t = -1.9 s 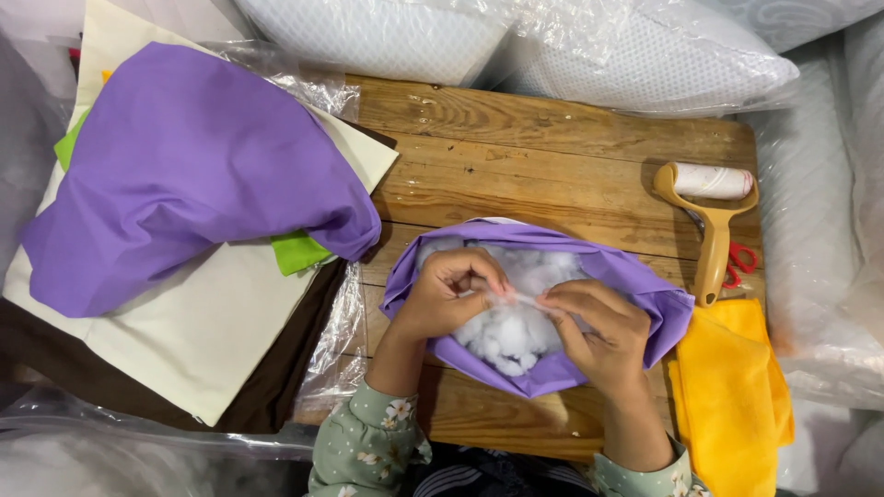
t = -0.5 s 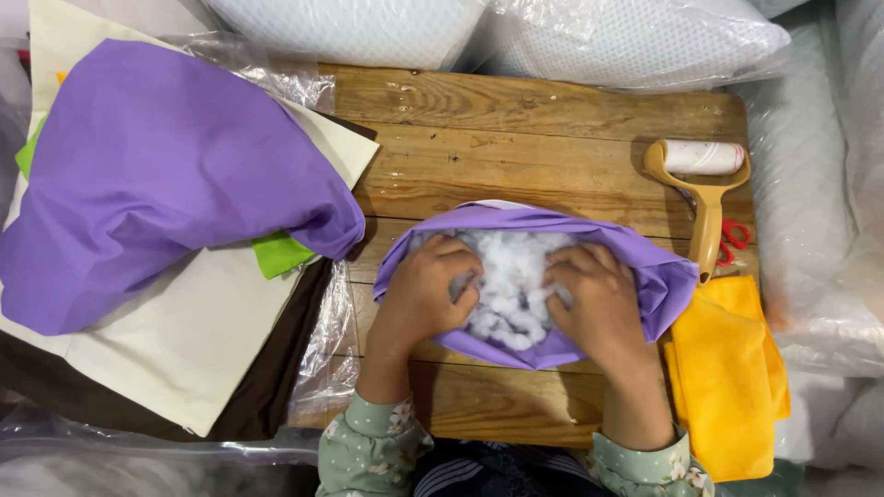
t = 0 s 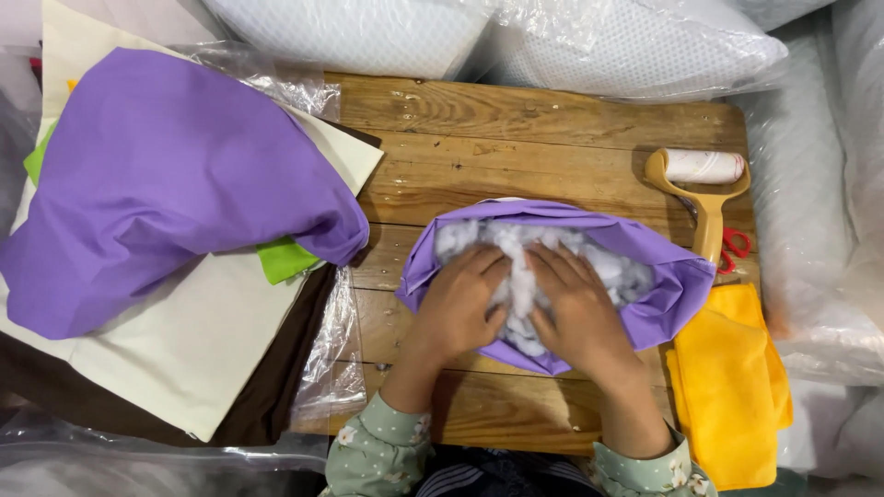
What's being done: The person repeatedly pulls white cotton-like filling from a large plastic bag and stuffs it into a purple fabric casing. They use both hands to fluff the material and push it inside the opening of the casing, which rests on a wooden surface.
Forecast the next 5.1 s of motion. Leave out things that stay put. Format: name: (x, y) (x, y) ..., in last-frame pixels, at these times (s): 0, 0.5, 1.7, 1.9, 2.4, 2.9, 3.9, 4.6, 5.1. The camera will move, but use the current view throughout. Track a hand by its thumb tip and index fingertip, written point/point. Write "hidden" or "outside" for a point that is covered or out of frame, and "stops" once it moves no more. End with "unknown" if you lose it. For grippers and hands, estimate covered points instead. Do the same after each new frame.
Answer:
purple fabric casing: (552, 283) (501, 302) stops
mass of white fiber filling: (522, 276) (525, 281) (525, 283) (533, 266) (543, 279) (533, 286) (498, 320) (482, 312) (482, 312)
left hand: (506, 308)/(513, 264) (488, 283)/(497, 251) (485, 247)/(494, 236) (513, 262)/(512, 241) (525, 280)/(516, 255) (535, 310)/(535, 265) (479, 338)/(480, 309) outside unknown
right hand: (535, 309)/(527, 258) (559, 300)/(545, 276) (557, 261)/(551, 246) (519, 289)/(510, 285) (579, 263)/(573, 262) (553, 286)/(550, 278) (510, 307)/(511, 278) (559, 321)/(556, 317) outside

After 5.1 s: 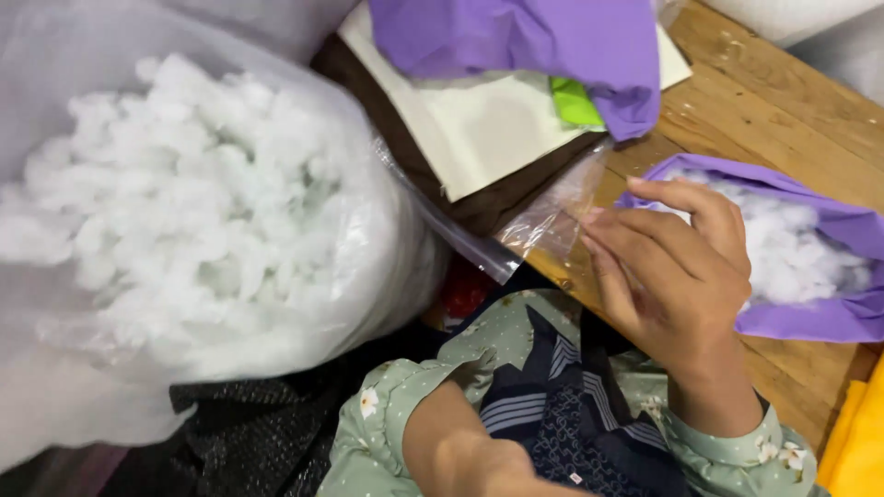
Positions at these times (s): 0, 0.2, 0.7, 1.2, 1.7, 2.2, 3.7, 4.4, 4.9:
clump of white fiber filling: hidden hidden hidden (334, 221) (735, 235) (800, 203) (791, 239) (763, 214) (772, 223)
right hand: (590, 226)/(591, 232) (374, 262)/(365, 253) (267, 276)/(249, 257) (359, 220)/(305, 195) (695, 239)/(733, 205) (804, 245)/(862, 217) (825, 241)/(823, 233) outside (818, 273)/(859, 244)

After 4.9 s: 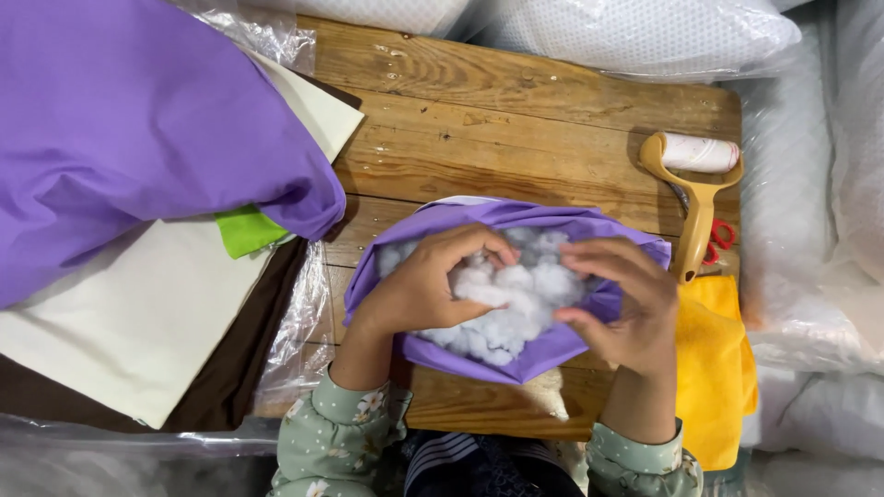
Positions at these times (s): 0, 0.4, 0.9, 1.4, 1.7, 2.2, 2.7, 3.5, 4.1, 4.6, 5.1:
clump of white fiber filling: (479, 284) (469, 276) (504, 293) (405, 285) (450, 275) (465, 269) (434, 281) (413, 269) (464, 290) (389, 249) (432, 247)
left hand: (506, 305)/(516, 260) (476, 285)/(479, 270) (511, 309)/(516, 281) (450, 306)/(421, 301) (477, 304)/(474, 265) (490, 287)/(483, 259) (469, 314)/(469, 275) (446, 291)/(436, 275) (469, 293)/(483, 273) (374, 232)/(347, 232) (444, 248)/(445, 233)
right hand: (543, 313)/(561, 267) (580, 265)/(588, 259) (553, 283)/(543, 275) (654, 238)/(656, 236) (548, 278)/(536, 247) (507, 301)/(506, 295) (551, 290)/(560, 285) (550, 275)/(563, 270) (465, 325)/(485, 283) (516, 290)/(514, 291) (493, 335)/(475, 331)

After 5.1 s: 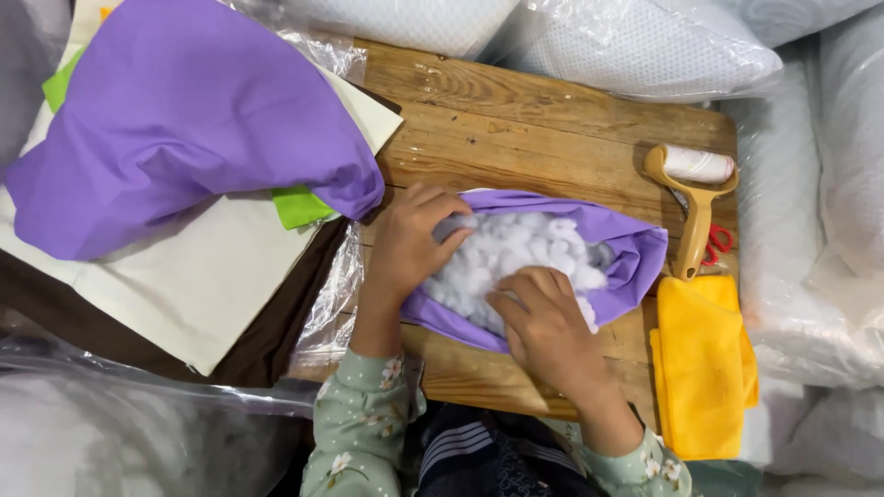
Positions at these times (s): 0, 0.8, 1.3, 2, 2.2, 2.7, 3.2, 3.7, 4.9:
purple fabric casing: (525, 269) (506, 295) (500, 320) (527, 310) (530, 316) (550, 323) (536, 316) (531, 326) (479, 308)
mass of white fiber filling: (514, 262) (495, 310) (499, 335) (508, 310) (511, 324) (518, 319) (497, 307) hidden (505, 290)
left hand: (468, 229)/(471, 214) (420, 297)/(401, 300) (404, 314)/(390, 291) (345, 321)/(388, 256) (379, 324)/(423, 282) (381, 321)/(388, 241) (404, 301)/(390, 218) (476, 322)/(487, 323) (503, 380)/(522, 299)
right hand: (509, 307)/(493, 303) (646, 247)/(596, 233) (595, 295)/(611, 291) (688, 315)/(663, 284) (667, 327)/(624, 277) (732, 315)/(742, 282) (673, 280)/(674, 269) (565, 370)/(533, 365) (542, 372)/(529, 291)

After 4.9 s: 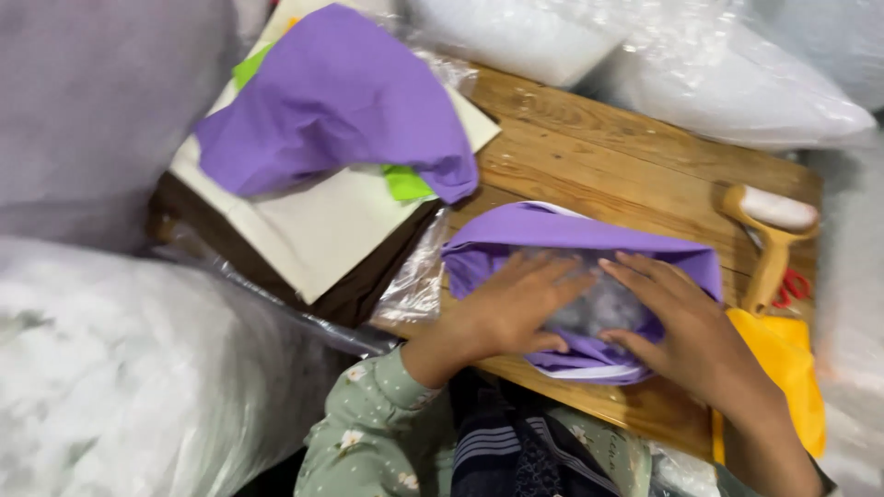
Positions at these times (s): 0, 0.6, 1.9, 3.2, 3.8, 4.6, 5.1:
purple fabric casing: (583, 290) (583, 290) (583, 290) (583, 290) (585, 233) (573, 218) (573, 218)
clump of white fiber filling: hidden hidden outside (572, 226) (572, 206) (605, 173) (575, 180)
left hand: (564, 352)/(594, 279) (176, 460)/(120, 436) outside (564, 233)/(556, 229) (540, 177)/(539, 142) (599, 195)/(634, 122) (529, 179)/(561, 158)
right hand: (606, 341)/(605, 263) (279, 430)/(242, 411) (60, 364)/(13, 369) (588, 245)/(575, 215) (590, 221)/(574, 164) (593, 191)/(613, 155) (626, 187)/(610, 181)

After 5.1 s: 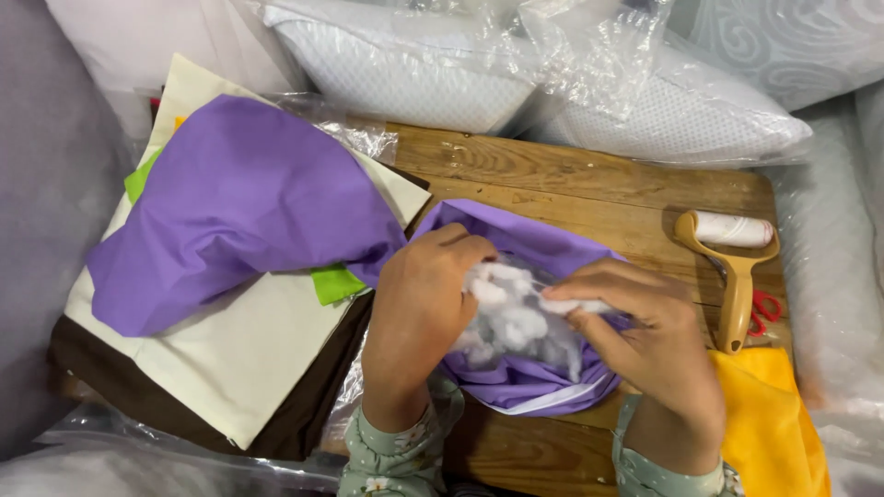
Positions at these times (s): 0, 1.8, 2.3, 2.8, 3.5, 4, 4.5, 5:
clump of white fiber filling: (508, 293) (514, 279) (531, 294) (523, 300) (522, 288) (474, 263) (517, 302) (548, 276)
left hand: (460, 292)/(491, 261) (465, 266)/(490, 255) (503, 275)/(513, 270) (492, 276)/(508, 273) (512, 291)/(522, 280) (497, 273)/(470, 194) (541, 320)/(545, 215) (465, 263)/(462, 263)

